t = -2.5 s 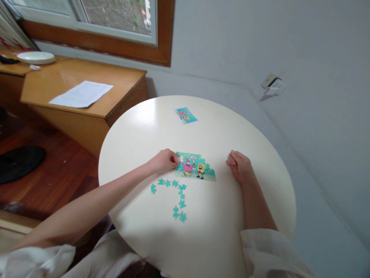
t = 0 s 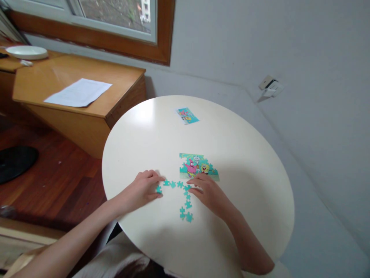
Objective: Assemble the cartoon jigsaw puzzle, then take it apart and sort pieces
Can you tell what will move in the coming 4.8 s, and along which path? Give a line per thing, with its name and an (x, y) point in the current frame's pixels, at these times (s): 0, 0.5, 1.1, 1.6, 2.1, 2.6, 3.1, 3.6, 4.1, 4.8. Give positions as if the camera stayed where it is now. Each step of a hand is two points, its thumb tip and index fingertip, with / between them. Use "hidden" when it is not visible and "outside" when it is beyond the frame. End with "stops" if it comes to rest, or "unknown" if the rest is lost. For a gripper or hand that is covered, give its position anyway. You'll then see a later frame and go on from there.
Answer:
turquoise jigsaw piece: (187, 188) (187, 188) (197, 178) (206, 176) (207, 175) (197, 166) (184, 166) stops
right hand: (190, 187)/(186, 187) (190, 189)/(189, 189) (198, 181)/(192, 176) (209, 172)/(209, 172) (208, 173)/(209, 171) (197, 166)/(196, 163) (184, 163)/(182, 162) (183, 163)/(181, 163) (183, 166)/(181, 162) (192, 173)/(190, 174)

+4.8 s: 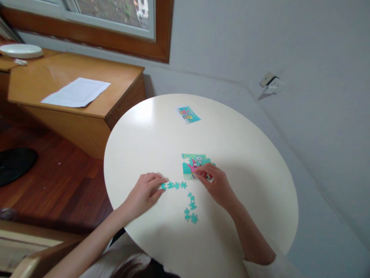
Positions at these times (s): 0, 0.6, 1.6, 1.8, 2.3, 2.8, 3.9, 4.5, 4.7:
turquoise jigsaw piece: (184, 185) (184, 185) (184, 185) (184, 186) (212, 163) (221, 159) (220, 163) (216, 161) (215, 162)
right hand: (196, 173)/(194, 175) (185, 187)/(183, 184) (186, 187)/(185, 184) (185, 187)/(185, 186) (211, 164)/(207, 161) (221, 156)/(221, 158) (221, 162)/(220, 161) (217, 160)/(214, 160) (217, 160)/(214, 159)

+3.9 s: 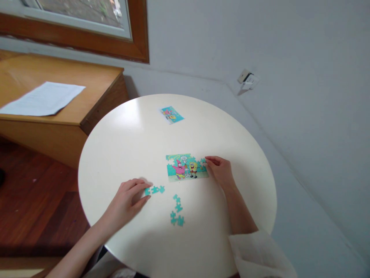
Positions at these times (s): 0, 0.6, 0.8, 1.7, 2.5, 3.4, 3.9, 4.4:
turquoise jigsaw piece: (203, 161) (199, 160) (199, 160) (198, 161) (198, 161) (198, 161) (195, 161) (195, 161)
right hand: (205, 159)/(204, 159) (201, 158)/(199, 158) (201, 158)/(199, 158) (199, 160)/(198, 160) (204, 161)/(198, 161) (205, 162)/(197, 161) (204, 161)/(197, 160) (180, 188)/(174, 189)

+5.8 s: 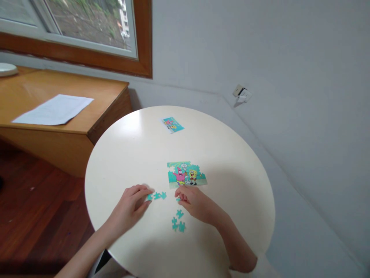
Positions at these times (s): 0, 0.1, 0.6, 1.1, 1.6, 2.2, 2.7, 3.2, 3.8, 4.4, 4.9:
turquoise jigsaw piece: (179, 199) (183, 191) (195, 163) stops
turquoise jigsaw piece: (175, 224) (175, 224) (175, 224) (175, 224) (175, 224) (175, 224) (175, 224) (175, 224) (172, 225) (200, 176) (200, 177)
right hand: (182, 201)/(177, 202) (185, 193)/(182, 193) (196, 163)/(195, 162) (197, 163)/(195, 162) (197, 164)/(197, 159) (193, 177)/(192, 177) (180, 220)/(174, 218) (174, 232)/(174, 218) (172, 227)/(171, 227) (201, 176)/(202, 172) (200, 176)/(200, 174)

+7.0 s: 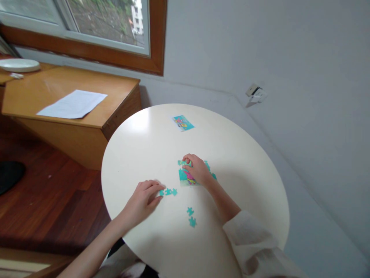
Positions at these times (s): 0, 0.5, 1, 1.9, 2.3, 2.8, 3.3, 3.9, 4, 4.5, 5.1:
right hand: (185, 167)/(182, 163) (186, 166)/(184, 167) (191, 157)/(187, 154) (191, 171)/(187, 170) (186, 189)/(182, 190) (175, 193)/(174, 190) (168, 194)/(167, 190) (169, 195)/(166, 191) (169, 195)/(167, 191) (169, 195)/(168, 191) (169, 194)/(165, 193)

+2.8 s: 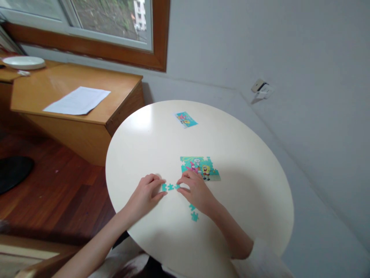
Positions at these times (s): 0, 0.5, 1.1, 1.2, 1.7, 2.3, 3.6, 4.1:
turquoise jigsaw piece: (171, 187) (171, 187) (170, 188) (171, 187) (172, 188) (171, 187) (184, 161) (184, 161)
right hand: (178, 189)/(176, 185) (171, 189)/(169, 185) (172, 190)/(169, 186) (172, 190)/(170, 186) (171, 190)/(171, 186) (171, 189)/(168, 188) (184, 162)/(183, 162) (185, 163)/(183, 161)

